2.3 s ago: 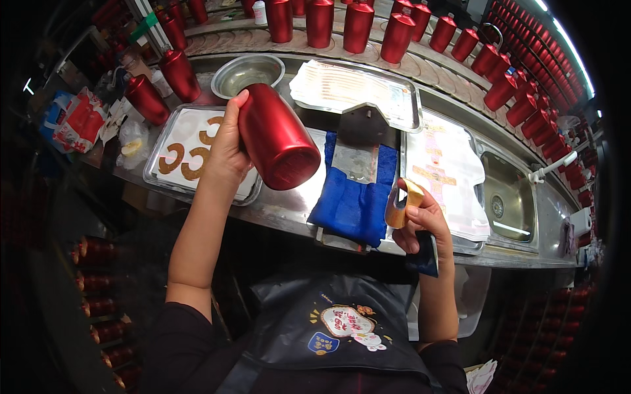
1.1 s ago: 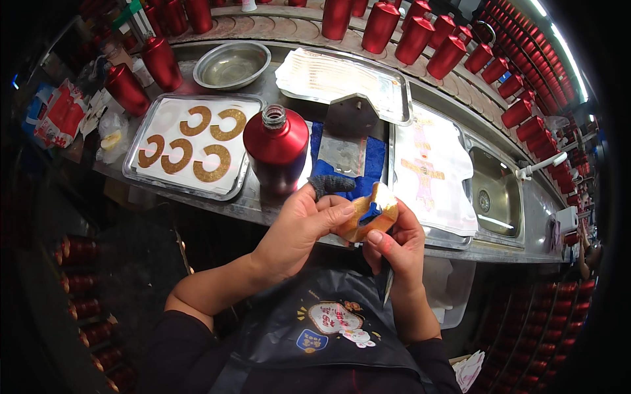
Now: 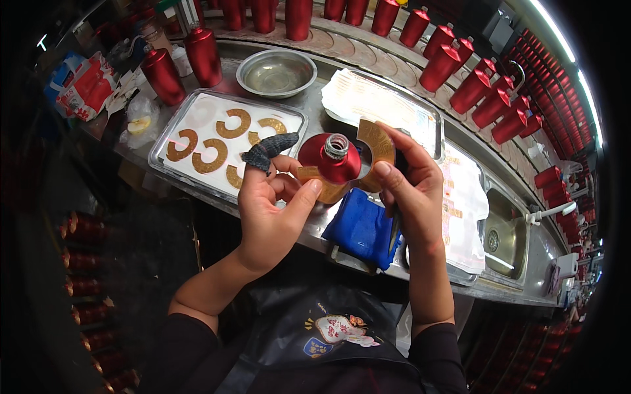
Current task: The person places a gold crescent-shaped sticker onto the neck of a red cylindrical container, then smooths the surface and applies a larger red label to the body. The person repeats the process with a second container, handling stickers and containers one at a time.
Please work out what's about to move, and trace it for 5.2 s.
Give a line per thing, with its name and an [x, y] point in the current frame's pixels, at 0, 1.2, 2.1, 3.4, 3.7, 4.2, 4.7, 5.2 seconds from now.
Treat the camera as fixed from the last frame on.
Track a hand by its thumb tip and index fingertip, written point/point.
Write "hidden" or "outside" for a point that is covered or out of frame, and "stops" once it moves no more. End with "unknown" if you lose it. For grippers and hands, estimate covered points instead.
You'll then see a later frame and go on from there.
red metallic bottle: [328, 164] [333, 167] [325, 168] [334, 165] [329, 173] [322, 184] stops
gold crescent sticker: [363, 177] [347, 182] [337, 181] [343, 168] [339, 180] [327, 191] stops
dark blue scraper card: [394, 232] [372, 218] hidden hidden hidden hidden [366, 230] [357, 233]
left hand: [316, 182]/[295, 158] [326, 181]/[315, 142] [322, 185]/[306, 136] [346, 213]/[331, 198] [342, 218]/[309, 168] [330, 221]/[322, 145] [316, 216]/[332, 146] [328, 189]/[332, 150]
right hand: [377, 162]/[378, 127] [359, 170]/[378, 127] [347, 177]/[367, 123] [362, 158]/[373, 119] [359, 163]/[369, 120] [350, 177]/[370, 128] [358, 178]/[372, 135] [342, 182]/[366, 129]

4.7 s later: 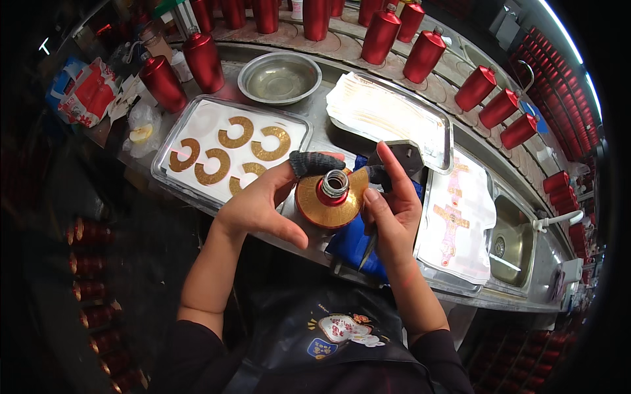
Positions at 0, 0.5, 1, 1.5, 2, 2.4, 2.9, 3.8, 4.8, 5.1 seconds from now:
dark blue scraper card: [369, 248] [359, 253] [378, 242] [365, 257] [357, 255] [358, 250] [364, 252] [369, 251] [358, 255] [366, 252]
left hand: [317, 238]/[335, 161] [330, 209]/[335, 166] [325, 211]/[352, 161] [323, 213]/[335, 171] [321, 209]/[341, 169] [323, 210]/[336, 164] [318, 211]/[326, 164] stops
right hand: [361, 196]/[377, 148] [344, 201]/[371, 143] [368, 194]/[376, 162] [342, 212]/[349, 182] [339, 206]/[349, 180] [337, 194]/[345, 173] [341, 200]/[347, 175] [355, 195]/[346, 173] [349, 203]/[357, 199] [363, 193]/[360, 193]

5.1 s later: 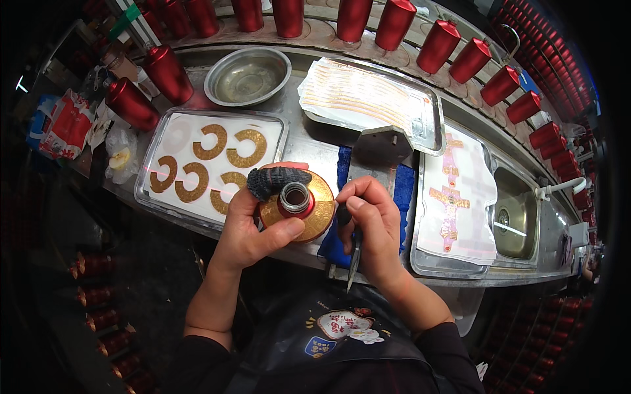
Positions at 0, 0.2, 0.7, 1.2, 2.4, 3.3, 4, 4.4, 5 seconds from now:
red metallic bottle: [297, 207] [296, 207] [296, 207] [295, 206] [299, 209] [321, 199] [320, 192] [310, 189] [318, 193]
gold crescent sticker: [311, 223] [309, 223] [308, 223] [308, 223] [301, 225] [319, 209] [327, 185] [317, 184] [324, 186]
dark blue scraper card: [354, 262] [344, 264] [344, 269] [345, 268] [361, 193] [328, 223] hidden hidden hidden
left hand: [299, 225]/[298, 168] [297, 226]/[298, 168] [297, 226]/[298, 168] [296, 227]/[297, 168] [307, 240]/[301, 171] [338, 230]/[301, 179] [309, 215]/[304, 184] [307, 206]/[310, 196] [335, 228]/[325, 184]
right hand: [344, 199]/[341, 197] [325, 199]/[336, 192] [315, 213]/[333, 188] [316, 211]/[333, 186] [353, 190]/[365, 167] [336, 247]/[320, 235] [337, 276]/[349, 273] [329, 276]/[351, 276] [334, 280]/[354, 277]

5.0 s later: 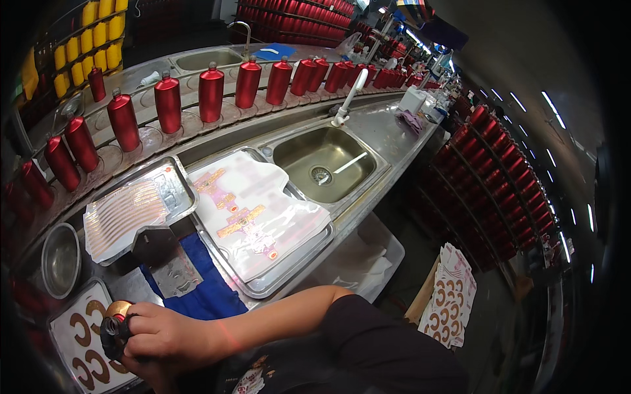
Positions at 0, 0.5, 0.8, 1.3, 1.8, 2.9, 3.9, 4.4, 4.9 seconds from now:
red metallic bottle: [119, 315] [135, 333] [130, 332] [147, 330] [141, 344] [157, 338] [115, 332] [123, 332] [143, 302]
gold crescent sticker: [118, 308] [167, 322] [165, 322] [170, 339] [147, 355] [171, 343] [142, 324] [123, 267] [144, 255]
dark blue scraper card: hidden [169, 385] [161, 343] [157, 304] [162, 323] [108, 279] [139, 346] [226, 336] [229, 330]
left hand: [147, 329]/[121, 306] [186, 325]/[132, 321] [185, 322]/[128, 323] [189, 345]/[136, 329] [174, 356]/[121, 330] [195, 359]/[133, 320] [169, 334]/[110, 313] [131, 297]/[118, 278] [163, 293]/[130, 276]
right hand: [140, 362]/[141, 353] [182, 374]/[158, 382] [183, 355]/[159, 357] [155, 307]/[151, 294] [160, 329]/[153, 311] [113, 303]/[106, 283] [167, 366]/[140, 367] [212, 354]/[182, 301] [216, 335]/[184, 290]

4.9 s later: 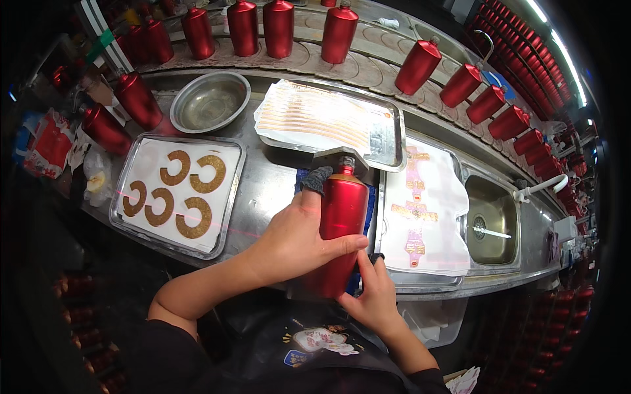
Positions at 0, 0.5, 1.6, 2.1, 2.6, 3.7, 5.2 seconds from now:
red metallic bottle: [340, 229] [313, 221] [313, 221] [313, 221] [313, 189] [316, 186] [315, 196]
gold crescent sticker: [345, 178] [331, 177] hidden hidden hidden hidden hidden
dark blue scraper card: [374, 306] [366, 298] [442, 225] [362, 309] [368, 299] [367, 314] [361, 306]
thin gold strip sticker: hidden hidden [409, 162] [311, 266] [320, 256] [345, 266] [322, 260]
left hand: [358, 234]/[318, 184] [275, 82]/[260, 73] [392, 144]/[396, 114] [286, 259]/[279, 246] [300, 257]/[291, 191] [332, 270]/[346, 239] [300, 249]/[288, 199]
right hand: [339, 293]/[361, 240] [360, 275]/[366, 236] [418, 176]/[419, 182] [333, 271]/[338, 268] [344, 255]/[348, 260] [353, 274]/[355, 271] [347, 263]/[350, 268]

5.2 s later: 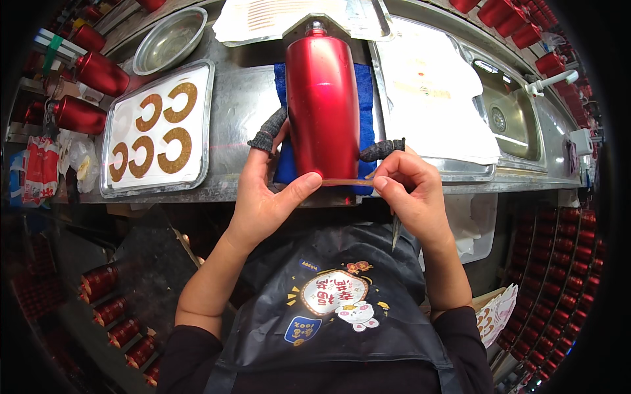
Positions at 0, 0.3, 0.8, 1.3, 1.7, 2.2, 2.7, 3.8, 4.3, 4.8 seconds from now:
dark blue scraper card: [396, 231] [396, 235] [392, 230] [390, 227] [386, 223] [390, 229] [404, 230] [404, 224] [400, 228] [412, 232]
left hand: [317, 176]/[289, 115] [300, 169]/[278, 121] [316, 181]/[285, 126] [304, 207]/[312, 185] [305, 203]/[322, 184] [332, 182]/[341, 147] [296, 207]/[300, 184] [297, 196]/[323, 182] [340, 180]/[338, 153] [301, 210]/[302, 183]
right hand: [375, 181]/[379, 186] [376, 185]/[379, 188] [373, 182]/[376, 186] [370, 181]/[374, 183] [366, 177]/[370, 179] [359, 189]/[364, 187] [373, 187]/[371, 183] [367, 182]/[374, 185] [361, 186]/[367, 184] [375, 187]/[384, 187]

